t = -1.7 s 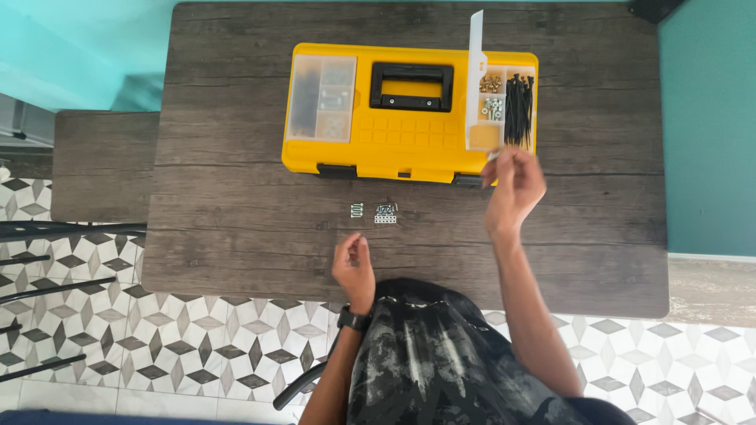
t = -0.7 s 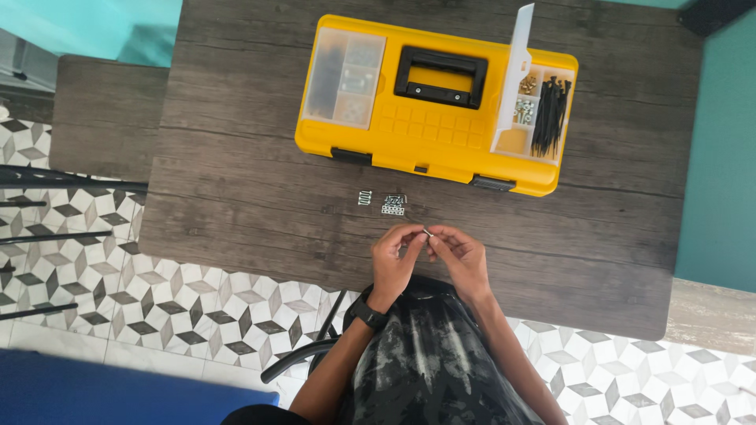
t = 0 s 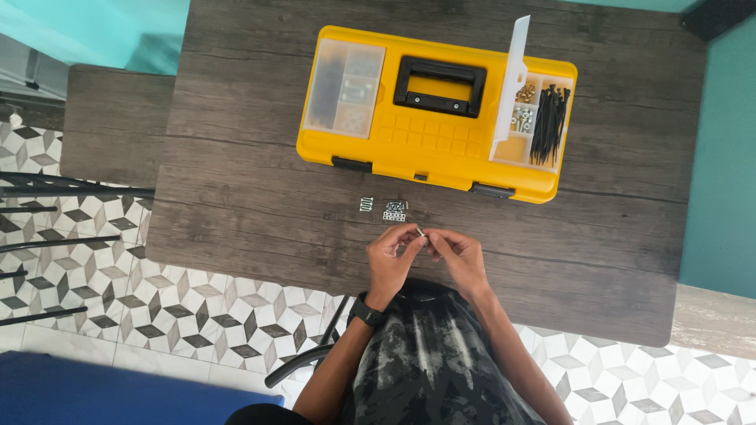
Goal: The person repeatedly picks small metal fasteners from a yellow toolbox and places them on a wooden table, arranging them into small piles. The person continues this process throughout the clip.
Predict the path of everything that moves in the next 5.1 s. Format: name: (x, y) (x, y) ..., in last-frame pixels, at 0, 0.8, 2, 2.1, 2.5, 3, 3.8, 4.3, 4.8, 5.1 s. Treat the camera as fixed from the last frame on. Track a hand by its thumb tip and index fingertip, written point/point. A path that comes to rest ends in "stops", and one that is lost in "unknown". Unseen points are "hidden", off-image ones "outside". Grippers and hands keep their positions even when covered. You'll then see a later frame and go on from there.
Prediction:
small silver bolt: (421, 233) (368, 213) stops
small silver bolt: hidden hidden hidden hidden hidden hidden (537, 119) (506, 179) (463, 210) (451, 219)
left hand: (422, 240)/(417, 224) (376, 216)/(367, 207) (375, 213)/(364, 210) (375, 213)/(365, 211) (373, 212)/(365, 210) (373, 211)/(366, 210) (372, 211)/(366, 213) (371, 212)/(365, 215) (398, 211)/(395, 206) (445, 233)/(445, 220)
right hand: (433, 237)/(424, 230) (520, 121)/(522, 113) (519, 118)/(528, 110) (518, 114)/(528, 112) (517, 116)/(532, 110) (516, 117)/(522, 115) (549, 113)/(542, 120) (512, 175)/(508, 171) (470, 214)/(464, 204) (458, 225)/(454, 209)

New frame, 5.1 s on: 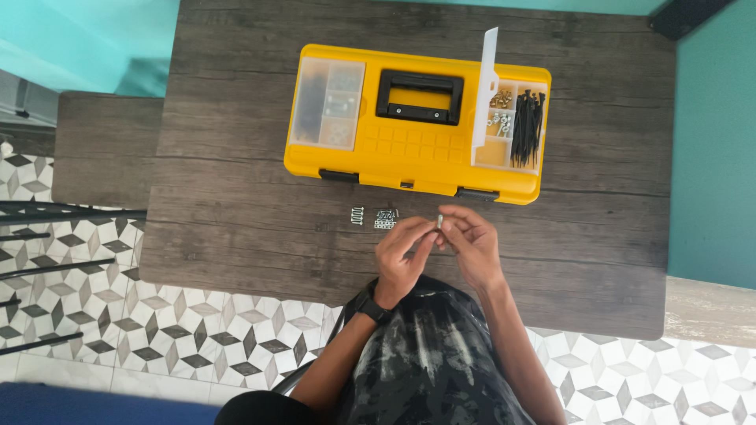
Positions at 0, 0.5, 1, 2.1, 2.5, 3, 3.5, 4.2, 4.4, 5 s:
small silver bolt: (439, 221) (438, 231) (421, 228) (345, 221) (347, 222) (355, 220) stops
small silver bolt: hidden hidden hidden hidden hidden hidden hidden (504, 103) (521, 104) (512, 134)
left hand: (434, 234)/(432, 222) (438, 238)/(434, 223) (417, 230)/(415, 219) (343, 221)/(339, 215) (345, 223)/(341, 217) (353, 221)/(349, 217) (353, 219)/(349, 218) (354, 218)/(349, 218) (354, 219)/(349, 218) (349, 217)/(346, 215)
right hand: (447, 226)/(442, 210) (447, 235)/(445, 233) (435, 236)/(433, 229) (501, 118)/(504, 113) (506, 116)/(515, 117) (497, 111)/(502, 111) (499, 115)/(498, 111) (512, 103)/(512, 103) (529, 104)/(526, 103) (515, 141)/(514, 131)

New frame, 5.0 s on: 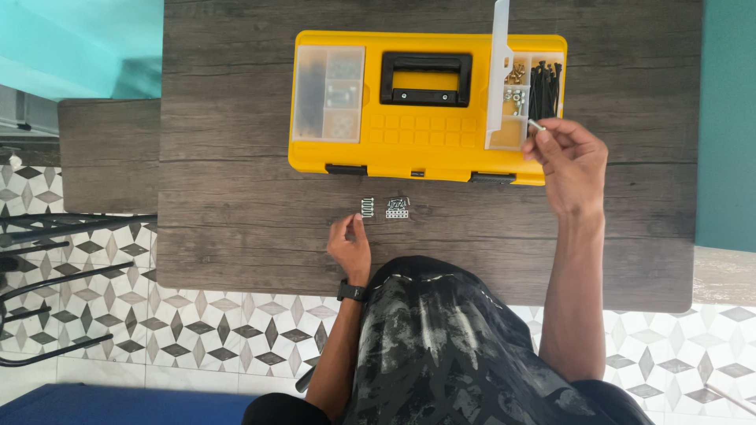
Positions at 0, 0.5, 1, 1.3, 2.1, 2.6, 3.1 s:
small silver bolt: (536, 125) (506, 187) (471, 237) (435, 238) (372, 239) (375, 231) (372, 224)
left hand: (358, 217)/(355, 214) (431, 221)/(430, 212) (472, 256)/(470, 239) (451, 250)/(450, 238) (374, 242)/(369, 233) (377, 232)/(369, 230) (375, 226)/(370, 224)
right hand: (539, 133)/(538, 122) (509, 196)/(513, 186) (478, 244)/(473, 234) (467, 254)/(455, 242) (515, 122)/(517, 112) (502, 128)/(517, 113) (528, 95)/(527, 90)

